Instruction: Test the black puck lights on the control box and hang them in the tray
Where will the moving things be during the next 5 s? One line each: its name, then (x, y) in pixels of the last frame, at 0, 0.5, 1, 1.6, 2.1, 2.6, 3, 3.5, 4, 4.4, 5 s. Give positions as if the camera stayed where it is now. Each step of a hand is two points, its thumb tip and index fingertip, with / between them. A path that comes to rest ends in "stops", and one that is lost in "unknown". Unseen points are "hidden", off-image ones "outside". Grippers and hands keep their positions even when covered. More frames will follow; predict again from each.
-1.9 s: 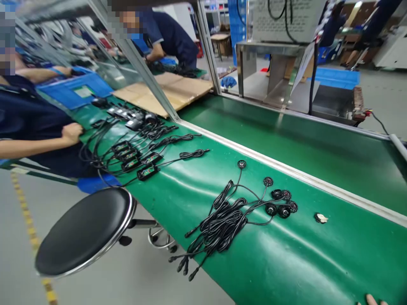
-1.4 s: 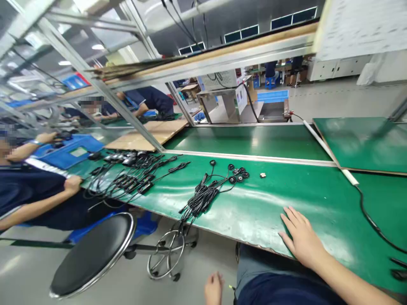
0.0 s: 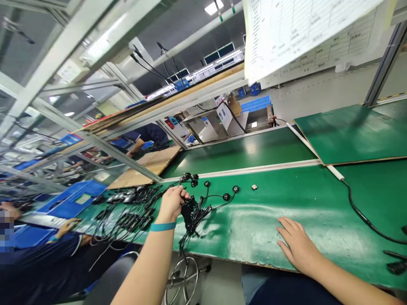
black puck light with cable: hidden hidden (245, 227) (252, 219) (258, 219) (269, 202) (271, 196) stops
black puck light with cable: hidden hidden (245, 214) (260, 226) (260, 225) (260, 225) (260, 225) (260, 225) (261, 224) (265, 216) (258, 202)
black puck light with cable: hidden hidden (243, 204) (256, 208) (256, 208) (256, 208) (256, 208) (252, 212) (253, 211) (252, 215) (251, 217)
black puck light with cable: hidden hidden (248, 198) (257, 237) stops
left hand: (183, 184)/(177, 190) (238, 194)/(239, 193) (255, 215)/(256, 216) (277, 242)/(282, 241) (254, 223)/(253, 215) (261, 192)/(257, 198) (251, 205)/(250, 202) (255, 217)/(253, 207) (256, 205)/(250, 211) (254, 209)/(248, 216) (253, 210)/(246, 219)
right hand: (281, 238)/(276, 229) (266, 275)/(262, 213) (290, 280)/(285, 250) (326, 224)/(325, 218) (320, 241)/(312, 231) (314, 193)/(311, 192) (323, 238)/(324, 234) (319, 235)/(321, 235) (308, 224)/(307, 225) (312, 203)/(313, 206) (272, 200)/(272, 202)

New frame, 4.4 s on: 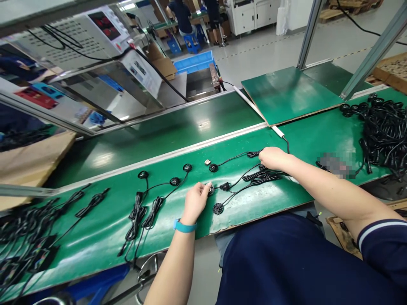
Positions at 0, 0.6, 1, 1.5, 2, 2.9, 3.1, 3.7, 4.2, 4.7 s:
black puck light with cable: (225, 186) (215, 176) (214, 169) stops
black puck light with cable: (218, 208) (218, 208) (218, 208) (213, 211) (219, 216) (210, 204) (211, 204) (211, 208) stops
small white block: (207, 162) (207, 162) (207, 162) (207, 162) (207, 162) (207, 162) (207, 162) (207, 158) (206, 205) (207, 207)
left hand: (211, 184)/(206, 193) (210, 186)/(205, 196) (210, 187)/(207, 195) (209, 186)/(206, 193) (206, 183)/(202, 186) (199, 195)/(200, 198) (198, 197)/(199, 195) (201, 189)/(206, 194) (192, 193)/(200, 194) (199, 209)/(199, 202)
right hand: (263, 162)/(265, 164) (229, 170)/(229, 171) (260, 188)/(263, 179) (273, 192)/(272, 190) (271, 198)/(270, 188) (227, 193)/(229, 186) (220, 198)/(223, 195) (204, 161)/(206, 160) (203, 209)/(206, 209) (207, 214)/(205, 210)

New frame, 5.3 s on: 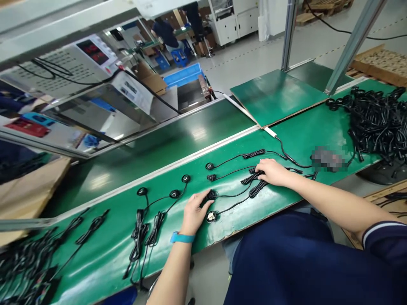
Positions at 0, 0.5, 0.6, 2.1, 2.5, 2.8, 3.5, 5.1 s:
black puck light with cable: (212, 217) (212, 217) (212, 217) (212, 217) (212, 217) (212, 217) (214, 214) (217, 207)
small white block: (211, 217) (211, 217) (211, 217) (211, 217) (211, 217) (211, 217) (212, 213) (215, 207)
left hand: (212, 201)/(210, 191) (207, 197)/(204, 191) (206, 195)/(204, 194) (298, 180)/(300, 177) (303, 180)/(302, 181) (307, 179)/(304, 178) (220, 214)/(213, 207) (218, 212)/(219, 206)
right hand: (259, 178)/(257, 173) (254, 174)/(251, 171) (253, 172)/(249, 169) (308, 177)/(303, 176) (309, 179)/(300, 178) (312, 178)/(305, 176) (331, 183)/(334, 173) (333, 181)/(334, 174)

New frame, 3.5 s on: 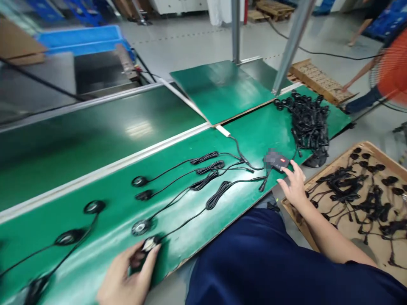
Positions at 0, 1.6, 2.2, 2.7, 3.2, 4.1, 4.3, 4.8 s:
small white block: (149, 245) (149, 239) (141, 226) (137, 227) (143, 224) stops
left hand: (159, 246)/(147, 239) (153, 246)/(155, 237) (137, 229)/(139, 227) (136, 226)/(139, 223) (155, 219)/(144, 214) (236, 201)/(239, 194) (257, 186)/(253, 181) (261, 187)/(257, 190)
right hand: (281, 179)/(284, 169) (282, 177)/(284, 170) (281, 176)/(283, 168) (279, 176)/(283, 169) (222, 171)/(227, 165) (264, 180)/(261, 179) (263, 179)/(262, 180) (264, 181)/(262, 183)

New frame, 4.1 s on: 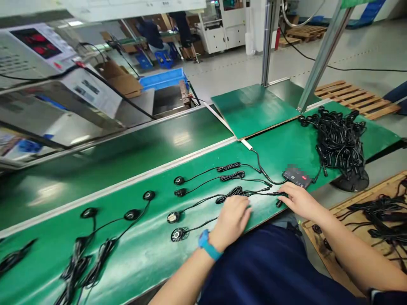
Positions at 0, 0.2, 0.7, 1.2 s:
left hand: (249, 211)/(253, 205) (271, 201)/(268, 195) (276, 202)/(272, 204) (266, 194)/(265, 192)

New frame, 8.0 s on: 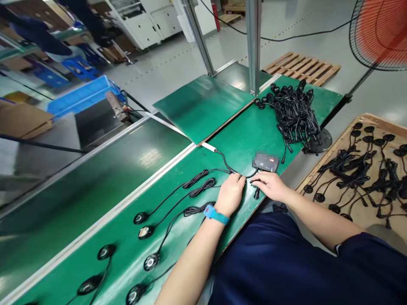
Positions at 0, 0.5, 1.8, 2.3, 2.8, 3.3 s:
left hand: (244, 184)/(246, 181) (246, 186)/(248, 184) (219, 200)/(213, 188) (159, 227)/(149, 227) (155, 227)/(148, 228) (155, 227)/(149, 228)
right hand: (253, 182)/(249, 183) (252, 183)/(247, 182) (262, 185)/(258, 180) (274, 182)/(273, 174) (273, 180)/(273, 172) (273, 178)/(274, 173)

